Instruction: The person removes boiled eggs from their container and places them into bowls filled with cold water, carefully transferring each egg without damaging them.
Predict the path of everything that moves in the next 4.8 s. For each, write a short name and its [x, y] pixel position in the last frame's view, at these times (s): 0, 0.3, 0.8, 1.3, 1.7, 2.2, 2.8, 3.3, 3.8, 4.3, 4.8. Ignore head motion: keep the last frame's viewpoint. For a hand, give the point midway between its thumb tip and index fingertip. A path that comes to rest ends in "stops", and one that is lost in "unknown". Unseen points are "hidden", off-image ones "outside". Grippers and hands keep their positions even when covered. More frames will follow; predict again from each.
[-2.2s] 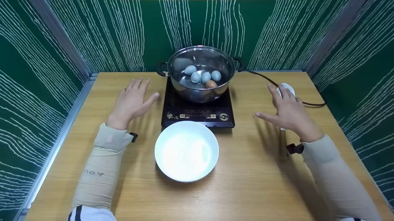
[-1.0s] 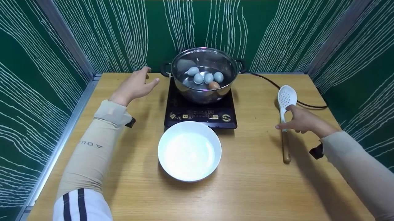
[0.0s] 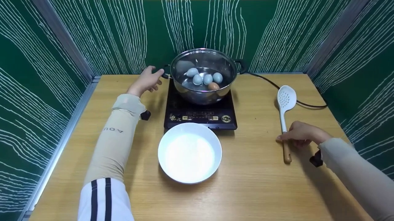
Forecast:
white slotted spoon with wooden handle: [283, 112] [282, 112] [281, 112] [282, 112] [281, 102] [283, 77] [264, 70] [249, 69] [240, 60] [236, 63] [230, 62]
right hand: [291, 138] [290, 139] [289, 135] [289, 128] [294, 116] [297, 102] [289, 97] [285, 94] [281, 84] [279, 77] [271, 71]

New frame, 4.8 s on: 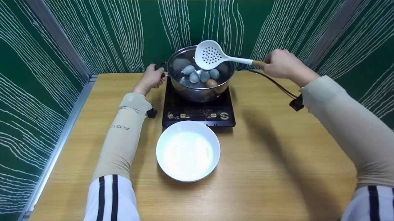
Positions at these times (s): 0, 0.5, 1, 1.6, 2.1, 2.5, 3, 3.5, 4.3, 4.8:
white slotted spoon with wooden handle: [227, 58] [220, 62] [219, 61] [220, 56] [214, 59] [210, 70] [202, 76] [203, 83] [208, 70] [215, 70]
pale blue egg: [189, 70] [189, 70] [189, 70] [187, 71] [187, 72] [183, 76] [180, 81] [181, 81] [188, 67] [194, 68]
pale blue egg: [204, 77] [204, 77] [204, 77] [206, 76] [206, 74] [209, 75] [207, 74] [204, 76] [193, 83] [193, 83]
pale blue egg: [194, 77] [194, 77] [194, 77] [198, 71] [197, 73] [199, 71] [200, 68] [197, 70] hidden hidden
right hand: [269, 67] [261, 65] [258, 66] [256, 62] [248, 67] [244, 74] [236, 76] [243, 80] [252, 71] [262, 71]

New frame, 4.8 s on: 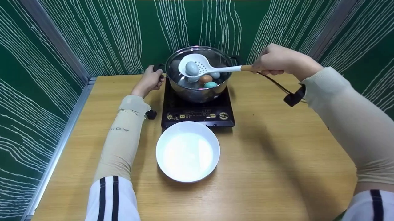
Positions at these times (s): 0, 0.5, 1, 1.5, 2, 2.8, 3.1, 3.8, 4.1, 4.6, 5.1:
white slotted spoon with wooden handle: [213, 69] [216, 75] [211, 87] [209, 102] [207, 117] [207, 135] [206, 135] [203, 125] [205, 119] [209, 98] [218, 72]
pale blue egg: [191, 68] [192, 74] [188, 90] [187, 107] [186, 123] [186, 149] [186, 152] [188, 161] stops
right hand: [260, 70] [266, 74] [266, 82] [263, 95] [260, 111] [255, 127] [252, 127] [255, 121] [257, 116] [265, 98] [271, 79]

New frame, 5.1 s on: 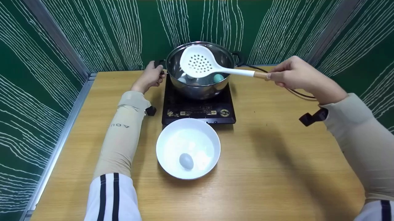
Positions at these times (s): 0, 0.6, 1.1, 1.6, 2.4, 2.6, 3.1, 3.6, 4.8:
white slotted spoon with wooden handle: [220, 69] [227, 60] [225, 58] [223, 62] [211, 75] [207, 79] [207, 79] [208, 76] [215, 64]
pale blue egg: [201, 69] [201, 69] [201, 69] [201, 69] [194, 80] [192, 80] [188, 79] [184, 76] [193, 61]
pale blue egg: [182, 80] hidden hidden hidden hidden hidden [177, 77] [175, 75] [212, 78]
right hand: [274, 77] [272, 63] [265, 65] [263, 63] [248, 68] [247, 70] [248, 73] [248, 72] [258, 65]

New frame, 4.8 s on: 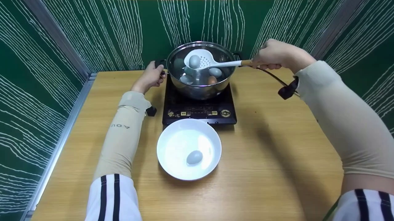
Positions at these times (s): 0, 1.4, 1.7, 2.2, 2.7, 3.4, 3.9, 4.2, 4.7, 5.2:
white slotted spoon with wooden handle: [216, 64] [223, 70] [220, 77] [214, 96] [211, 112] [210, 135] [209, 141] [209, 142] [207, 140] [207, 127]
pale blue egg: [195, 61] [200, 67] [198, 76] [193, 98] [188, 117] [187, 147] [187, 158] [187, 163] [187, 166] [191, 159]
right hand: [260, 65] [276, 72] [276, 79] [272, 94] [267, 107] [262, 125] [260, 129] [259, 131] [259, 127] [259, 119]

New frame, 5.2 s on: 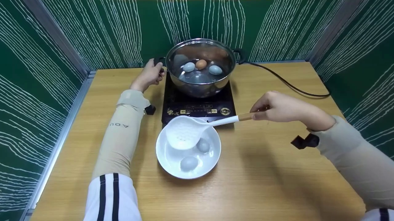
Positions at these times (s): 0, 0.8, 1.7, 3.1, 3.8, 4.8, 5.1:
white slotted spoon with wooden handle: [206, 125] [212, 87] [218, 61] [218, 67] [206, 74] [207, 73] [211, 70]
pale blue egg: [188, 67] [188, 67] [188, 67] [188, 67] [180, 79] [182, 71] [187, 66]
right hand: [259, 117] [270, 87] [269, 66] [256, 66] [239, 70] [251, 72] [255, 71]

